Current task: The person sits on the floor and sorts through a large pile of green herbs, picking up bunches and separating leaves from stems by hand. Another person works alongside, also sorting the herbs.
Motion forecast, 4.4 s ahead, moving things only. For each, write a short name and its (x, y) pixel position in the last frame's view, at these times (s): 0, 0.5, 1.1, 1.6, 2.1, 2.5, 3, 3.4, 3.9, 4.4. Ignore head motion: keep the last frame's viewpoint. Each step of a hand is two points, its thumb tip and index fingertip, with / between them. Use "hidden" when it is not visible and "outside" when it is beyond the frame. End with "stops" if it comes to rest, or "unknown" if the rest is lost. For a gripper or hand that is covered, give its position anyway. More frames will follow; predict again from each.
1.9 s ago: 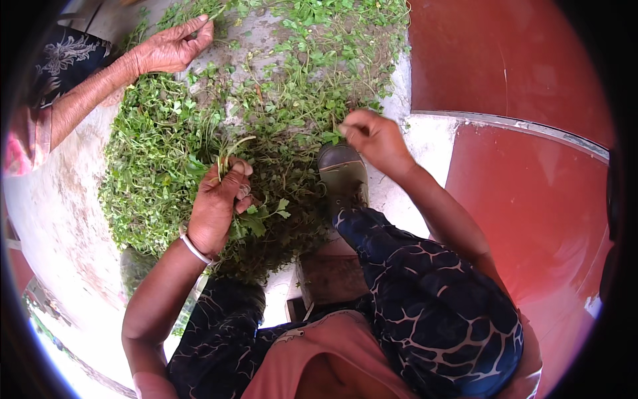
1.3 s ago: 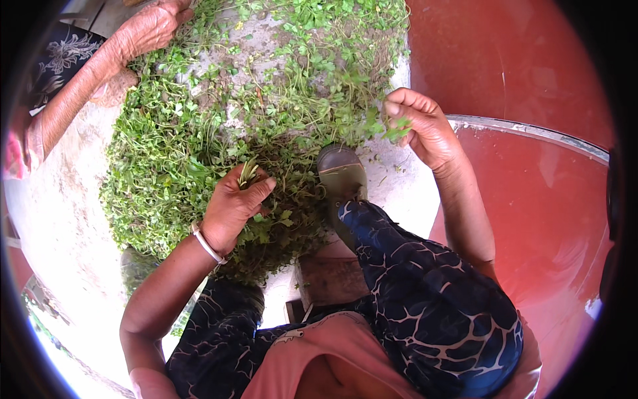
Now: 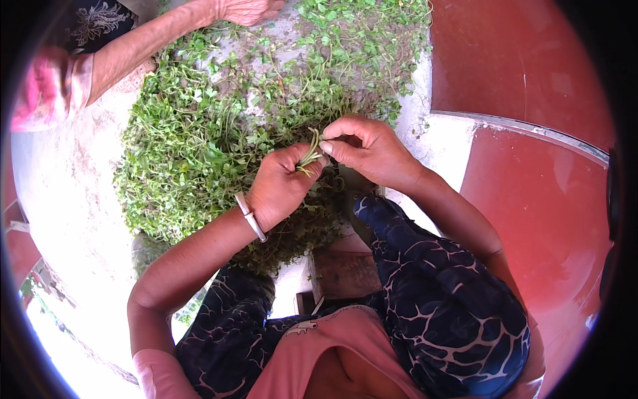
bunch of green herbs: (307, 164) (275, 153) (320, 158) (267, 146) (303, 188) (298, 210) (268, 222) (268, 230) (256, 236) (270, 247)
green herb sprig: (325, 150) (368, 107) (357, 134) (356, 127) (333, 168) hidden hidden hidden hidden hidden
green herb sprig: hidden hidden hidden hidden hidden hidden hidden (267, 146) (293, 162) (301, 211)
left hand: (323, 162)/(327, 158) (286, 120)/(294, 127) (354, 164)/(354, 137) (281, 118)/(287, 117) (325, 164)/(335, 165) (310, 208)/(306, 208) (289, 221)/(286, 222) (290, 233)/(288, 225) (274, 234)/(274, 235) (277, 209)/(292, 220)
right hand: (326, 149)/(324, 142) (416, 85)/(404, 80) (394, 108)/(380, 96) (409, 94)/(398, 85) (349, 150)/(344, 153) (335, 225)/(329, 223) (324, 153)/(325, 141) (278, 145)/(270, 131) (304, 148)/(303, 149) (323, 220)/(311, 214)

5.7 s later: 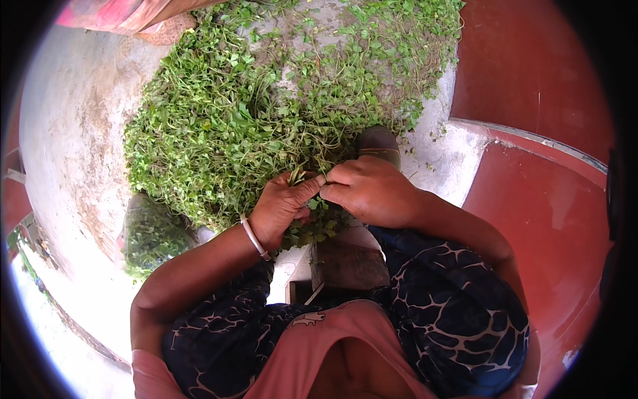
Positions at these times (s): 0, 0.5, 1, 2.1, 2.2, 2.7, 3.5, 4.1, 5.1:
bunch of green herbs: (304, 204) (295, 204) (281, 197) (286, 183) (282, 184) (277, 191) (300, 134) (321, 148) (322, 164)
branching green herb sprig: hidden hidden hidden hidden hidden (360, 70) (357, 113) (347, 129) (385, 151)
left hand: (325, 177)/(321, 179) (313, 183)/(311, 185) (299, 185)/(298, 191) (301, 163)/(301, 174) (298, 163)/(297, 174) (291, 172)/(291, 182) (328, 112)/(326, 110) (341, 149)/(339, 145) (322, 161)/(328, 144)
right hand: (342, 201)/(338, 195) (351, 166)/(343, 157) (379, 87)/(380, 74) (372, 146)/(364, 140) (369, 141)/(360, 133) (374, 75)/(369, 68) (383, 113)/(378, 110) (359, 139)/(355, 133) (405, 139)/(401, 146)

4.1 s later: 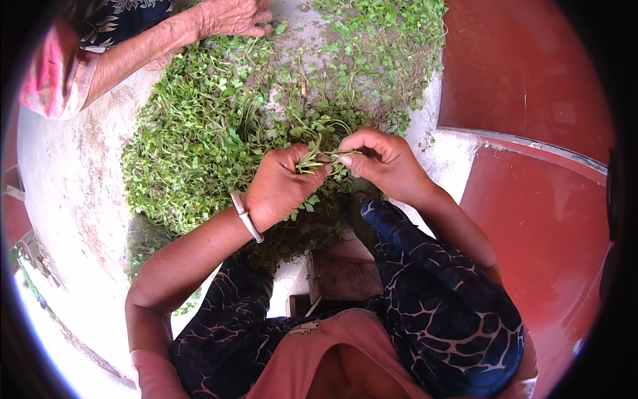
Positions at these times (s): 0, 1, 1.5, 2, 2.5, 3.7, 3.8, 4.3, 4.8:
bunch of green herbs: (309, 170) (310, 185) (336, 193) (327, 187) (326, 190) (302, 184) (291, 184) (297, 193) (302, 200)
branching green herb sprig: (333, 150) (370, 169) (381, 179) (375, 166) (375, 167) (357, 153) (339, 152) (316, 150) (318, 169)
left hand: (328, 169)/(326, 166) (311, 182)/(316, 165) (330, 193)/(359, 163) (345, 198)/(351, 179) (346, 196)/(351, 170) (327, 178)/(324, 171) (314, 170)/(308, 164) (319, 180)/(320, 170) (299, 194)/(313, 169)
right hand: (344, 159)/(341, 153) (389, 156)/(386, 163) (387, 165)/(376, 170) (403, 155)/(387, 150) (389, 157)/(373, 147) (382, 152)/(373, 149) (366, 160)/(362, 159) (324, 176)/(314, 173) (328, 188)/(330, 198)

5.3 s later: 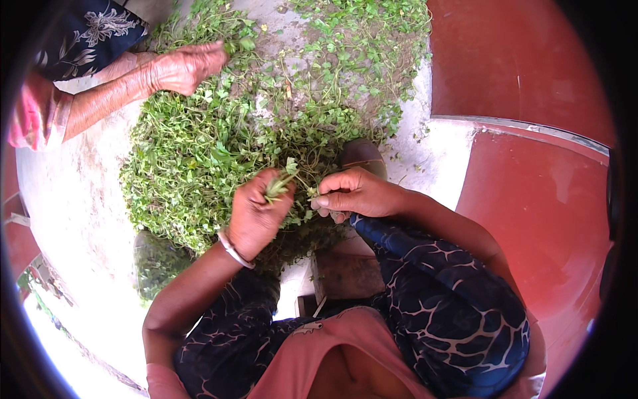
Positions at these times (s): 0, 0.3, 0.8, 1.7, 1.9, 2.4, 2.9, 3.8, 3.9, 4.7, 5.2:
bunch of green herbs: (278, 190) (269, 200) (263, 198) (273, 204) (274, 206) (296, 211) (280, 217) (277, 214) (276, 215) (285, 204) (279, 213)
green herb sprig: hidden hidden hidden hidden (351, 128) (358, 181) (277, 246) hidden hidden hidden hidden
green herb sprig: hidden hidden hidden hidden hidden hidden hidden (334, 107) (332, 107) (306, 184) (324, 210)
left hand: (290, 192)/(291, 186) (270, 172)/(274, 178) (281, 185)/(276, 183) (289, 187)/(287, 184) (292, 189)/(289, 184) (310, 177)/(316, 187) (284, 179)/(293, 198) (284, 186)/(290, 191) (284, 186)/(290, 191) (295, 163)/(301, 165) (280, 177)/(290, 199)
right hand: (320, 204)/(321, 211) (343, 106)/(352, 96) (366, 97)/(362, 95) (359, 137)/(363, 134) (358, 134)/(361, 132) (337, 187)/(339, 177) (380, 107)/(382, 95) (353, 113)/(360, 108) (353, 113)/(359, 109) (325, 192)/(331, 184) (353, 74)/(354, 61)

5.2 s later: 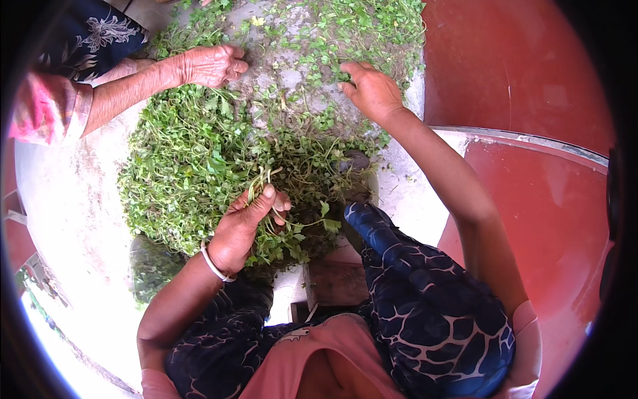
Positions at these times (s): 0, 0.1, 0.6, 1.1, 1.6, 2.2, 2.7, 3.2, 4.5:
bunch of green herbs: (271, 221) (272, 222) (267, 213) (270, 216) (265, 225) (264, 214) (284, 181) (286, 179) (300, 192)
green herb sprig: (314, 219) (303, 212) hidden hidden hidden hidden hidden hidden hidden
green herb sprig: hidden hidden hidden hidden (317, 90) (359, 118) (311, 153) (305, 154) (317, 145)
left hand: (272, 188)/(282, 209) (274, 191)/(283, 213) (265, 177)/(269, 187) (268, 181)/(272, 193) (262, 189)/(268, 200) (262, 183)/(264, 187) (294, 151)/(298, 147) (290, 154)/(294, 149) (310, 167)/(313, 163)
right hand: (346, 86)/(347, 73) (347, 84)/(349, 75) (372, 102)/(373, 96) (324, 87)/(332, 84) (320, 89)/(322, 83) (344, 85)/(346, 84) (313, 126)/(317, 124) (310, 131)/(315, 130) (334, 126)/(333, 119)

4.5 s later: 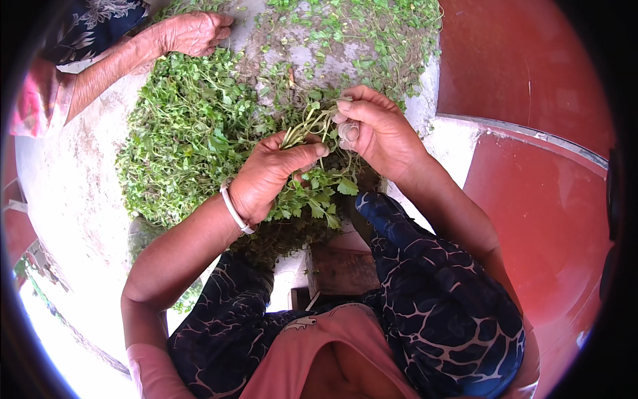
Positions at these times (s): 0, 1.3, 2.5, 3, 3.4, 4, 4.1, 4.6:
bunch of green herbs: (307, 175) (241, 198) (281, 198) (276, 194) (268, 199) (297, 170) (304, 158) (337, 137)
green herb sprig: (327, 125) (353, 120) (300, 172) (301, 180) (298, 196) hidden hidden hidden
green herb sprig: hidden hidden hidden hidden hidden (352, 30) (392, 38) (411, 84)
left hand: (319, 149)/(322, 145) (236, 167)/(246, 167) (290, 167)/(294, 164) (277, 163)/(286, 171) (269, 166)/(274, 175) (312, 145)/(309, 145) (314, 133)/(312, 136) (346, 106)/(349, 103)
right hand: (347, 106)/(345, 98) (373, 101)/(363, 105) (312, 189)/(311, 175) (316, 158)/(316, 151) (369, 97)/(372, 92) (374, 41)/(369, 37) (388, 43)/(383, 41) (388, 90)/(387, 86)

